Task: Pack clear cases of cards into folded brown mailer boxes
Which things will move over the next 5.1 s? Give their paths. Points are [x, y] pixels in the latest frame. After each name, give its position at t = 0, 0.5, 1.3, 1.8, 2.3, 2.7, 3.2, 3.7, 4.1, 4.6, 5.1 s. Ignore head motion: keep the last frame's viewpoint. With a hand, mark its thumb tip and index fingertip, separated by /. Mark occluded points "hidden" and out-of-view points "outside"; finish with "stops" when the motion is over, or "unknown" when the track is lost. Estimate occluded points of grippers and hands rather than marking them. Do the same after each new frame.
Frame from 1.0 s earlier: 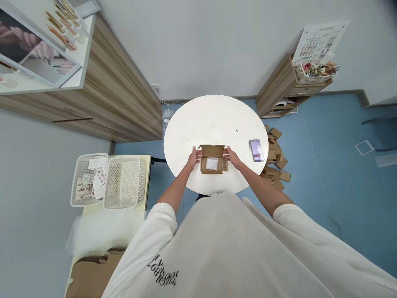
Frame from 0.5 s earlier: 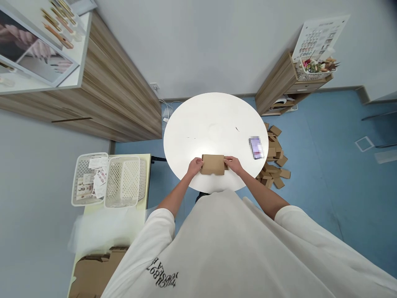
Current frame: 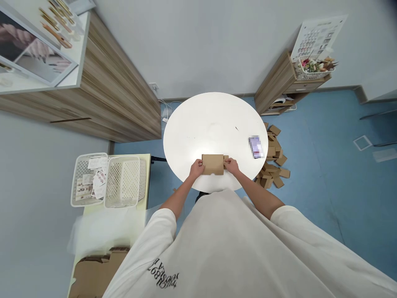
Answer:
brown cardboard mailer box: [213, 164] [212, 162] [212, 153] stops
left hand: [204, 166]/[203, 163] [206, 169]/[204, 161] [205, 154]/[202, 149] stops
right hand: [225, 163]/[226, 162] [221, 166]/[221, 157] [221, 153]/[222, 146] [220, 151]/[221, 147] [221, 150]/[222, 145] [222, 148]/[221, 143] [223, 146]/[221, 143] [224, 147]/[221, 144] [224, 150]/[220, 145] [226, 150]/[221, 147] [226, 152]/[221, 148]

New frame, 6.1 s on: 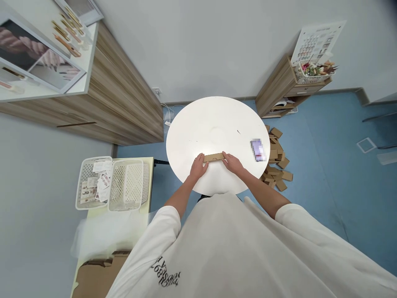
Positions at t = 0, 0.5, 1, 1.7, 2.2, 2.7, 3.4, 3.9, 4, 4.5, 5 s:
brown cardboard mailer box: [214, 157] [213, 157] [213, 160] [215, 162] [234, 158] [286, 161] [313, 166] hidden hidden hidden hidden
left hand: [207, 162]/[206, 154] [206, 160]/[203, 152] [205, 170]/[203, 162] [209, 170]/[206, 160] [227, 168]/[225, 157] [277, 169]/[277, 156] [292, 171]/[296, 161] [272, 168]/[275, 158] [266, 167]/[267, 157] [233, 172]/[230, 162] [184, 187]/[182, 177]
right hand: [224, 160]/[223, 153] [225, 156]/[223, 152] [225, 165]/[224, 159] [224, 169]/[223, 165] [245, 167]/[244, 161] [297, 170]/[297, 165] [304, 173]/[301, 166] [285, 167]/[281, 161] [278, 165]/[275, 160] [243, 165]/[238, 160] [193, 179]/[189, 176]

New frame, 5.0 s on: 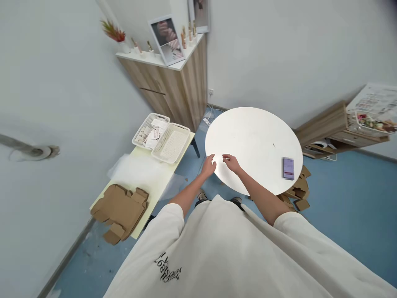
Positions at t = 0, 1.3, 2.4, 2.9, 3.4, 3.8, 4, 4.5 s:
clear hinged plastic case: hidden [170, 160] [160, 157] [175, 145] [224, 150] [243, 165] stops
left hand: [215, 163]/[215, 155] [168, 166]/[168, 158] [154, 164]/[156, 154] [171, 151]/[173, 142] [218, 155]/[221, 146] [240, 169]/[240, 162] [244, 169]/[244, 162] [243, 171]/[246, 171]
right hand: [224, 160]/[222, 156] [176, 158]/[173, 158] [164, 155]/[164, 154] [179, 142]/[179, 141] [231, 152]/[228, 150] [250, 167]/[248, 166] [253, 169]/[251, 167] [251, 166]/[247, 164]

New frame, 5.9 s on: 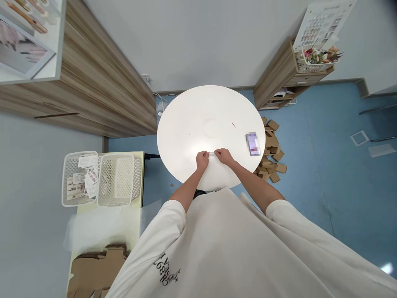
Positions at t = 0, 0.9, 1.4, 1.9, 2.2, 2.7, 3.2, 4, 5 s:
right hand: [216, 152]/[216, 157] [216, 152]/[217, 158] [218, 157]/[216, 157] [218, 156]/[215, 154] [216, 153]/[214, 151] [219, 160]/[216, 158] [218, 160]/[215, 156] [183, 161]/[178, 160] [94, 176]/[91, 177]

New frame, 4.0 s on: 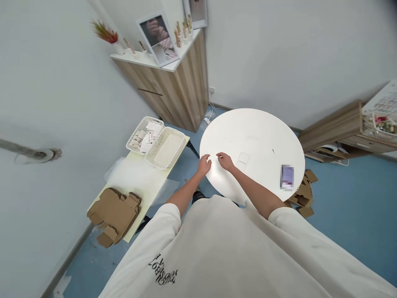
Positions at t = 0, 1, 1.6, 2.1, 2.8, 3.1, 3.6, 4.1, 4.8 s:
small printed card: hidden hidden [152, 131] [151, 130] [167, 127] [204, 135] [243, 157] [243, 166] [243, 164]
left hand: [210, 161]/[211, 156] [150, 139]/[151, 135] [156, 133]/[156, 130] [155, 131]/[156, 129] [169, 128]/[174, 127] [201, 136]/[203, 132] [237, 163]/[237, 156] [235, 168]/[236, 163] [237, 170]/[236, 165]
right hand: [220, 158]/[216, 155] [157, 137]/[154, 137] [159, 132]/[156, 132] [162, 133]/[159, 133] [175, 131]/[174, 128] [209, 138]/[210, 134] [245, 163]/[243, 162] [245, 171]/[244, 172] [244, 172]/[243, 174]

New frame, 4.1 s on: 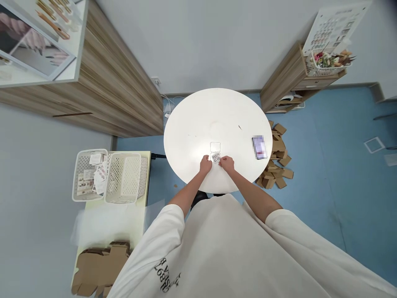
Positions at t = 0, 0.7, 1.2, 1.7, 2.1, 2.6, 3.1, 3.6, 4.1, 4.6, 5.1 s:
clear hinged plastic case: [215, 153] [215, 153] [216, 152] [215, 151] [213, 151] [212, 151] [204, 153] [190, 158] stops
small printed card: [216, 158] [216, 156] [215, 155] [215, 155] [212, 151] [213, 152] [204, 153] [189, 158] stops
left hand: [211, 162]/[209, 156] [213, 163]/[211, 157] [210, 153]/[209, 146] [210, 148]/[210, 143] [209, 154]/[208, 149] [206, 165]/[211, 158] [199, 168]/[204, 159] [185, 175]/[190, 164] [186, 190]/[187, 179] [161, 223]/[159, 212] [127, 240]/[129, 229]
right hand: [221, 160]/[220, 161] [221, 161]/[221, 164] [223, 151]/[222, 146] [220, 143]/[220, 142] [217, 151]/[218, 147] [218, 164]/[215, 156] [210, 168]/[207, 158] [196, 173]/[194, 160] [196, 181]/[193, 173] [172, 211]/[167, 204] [142, 234]/[139, 226]

